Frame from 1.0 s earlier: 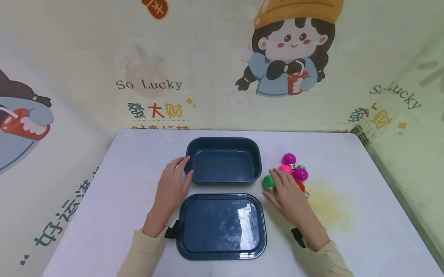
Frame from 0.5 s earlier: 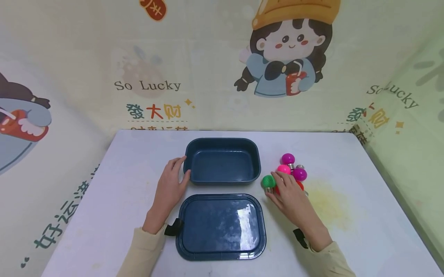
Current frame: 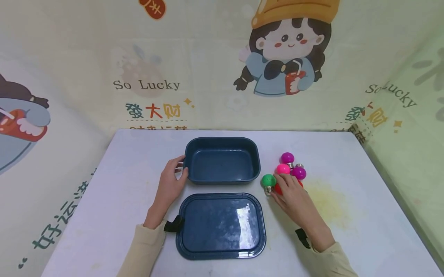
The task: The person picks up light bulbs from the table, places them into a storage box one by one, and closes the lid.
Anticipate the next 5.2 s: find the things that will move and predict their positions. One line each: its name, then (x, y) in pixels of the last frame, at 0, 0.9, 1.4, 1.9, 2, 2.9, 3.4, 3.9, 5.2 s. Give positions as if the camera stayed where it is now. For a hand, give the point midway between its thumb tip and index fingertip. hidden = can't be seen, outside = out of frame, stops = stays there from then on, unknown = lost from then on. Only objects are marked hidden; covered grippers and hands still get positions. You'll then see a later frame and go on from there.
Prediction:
red light bulb: (278, 188) (280, 188) (281, 188) (280, 185) (280, 184) (275, 176) (268, 171) (262, 167) (248, 164)
right hand: (273, 189) (279, 193) (280, 192) (279, 191) (279, 190) (274, 183) (268, 178) (261, 174) (246, 168)

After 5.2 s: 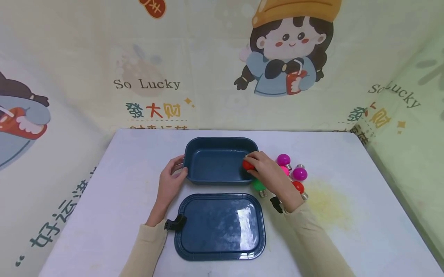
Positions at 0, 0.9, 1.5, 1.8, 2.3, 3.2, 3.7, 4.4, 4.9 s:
right hand: (246, 169) (243, 168) (243, 167) (242, 164) (246, 163) (260, 169) (265, 173) (264, 179) (259, 184)

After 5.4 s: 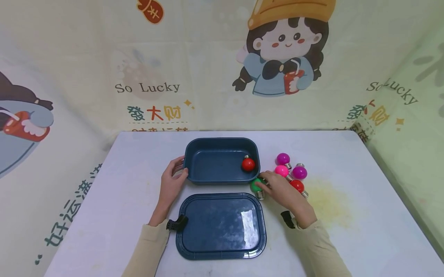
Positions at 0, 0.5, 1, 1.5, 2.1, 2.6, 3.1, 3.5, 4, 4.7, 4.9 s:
green light bulb: (257, 185) (257, 185) (261, 181) (266, 176) (261, 167) (253, 164) (245, 163) (241, 164) (237, 165) stops
right hand: (257, 186) (258, 186) (261, 180) (265, 174) (260, 166) (251, 163) (243, 163) (238, 164) (234, 166) (232, 168) (231, 169)

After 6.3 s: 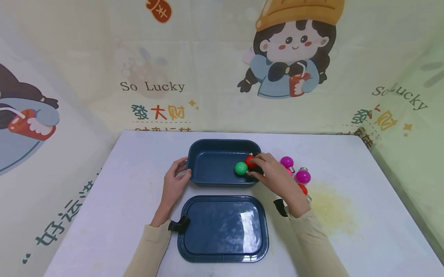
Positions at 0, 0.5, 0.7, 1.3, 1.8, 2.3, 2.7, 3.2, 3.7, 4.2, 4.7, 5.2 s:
pink light bulb: (289, 172) (289, 172) (289, 172) (289, 172) (284, 177) (282, 176) (281, 175) (274, 168) (268, 165) (259, 164) (249, 164) (244, 166)
right hand: (251, 170) (260, 173) (264, 173) (272, 178) (279, 178) (281, 180) (280, 179) (272, 172) (266, 169) (257, 168) (246, 168) (241, 171)

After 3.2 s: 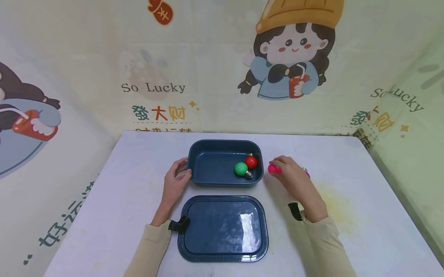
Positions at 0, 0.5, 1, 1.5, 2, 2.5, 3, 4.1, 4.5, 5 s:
pink light bulb: (274, 168) (268, 165) (259, 165) (249, 165) (244, 167) (241, 169) (238, 171) (234, 172) (235, 172) (234, 179)
right hand: (272, 173) (266, 169) (257, 169) (247, 169) (241, 172) (238, 173) (235, 174) (231, 175) (232, 175) (239, 173)

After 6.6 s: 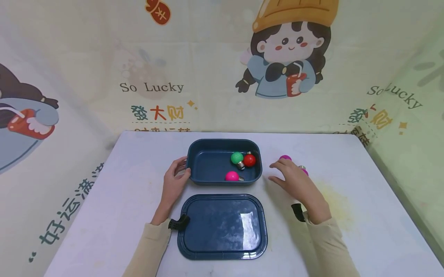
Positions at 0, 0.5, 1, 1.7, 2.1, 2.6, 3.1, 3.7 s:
red light bulb: (297, 189) (297, 189) (297, 189) (296, 189) (295, 188) (288, 183) (281, 179) (271, 174)
right hand: (271, 176) (280, 181) (287, 187) (292, 194) (291, 193) (284, 188) (277, 185) (267, 179)

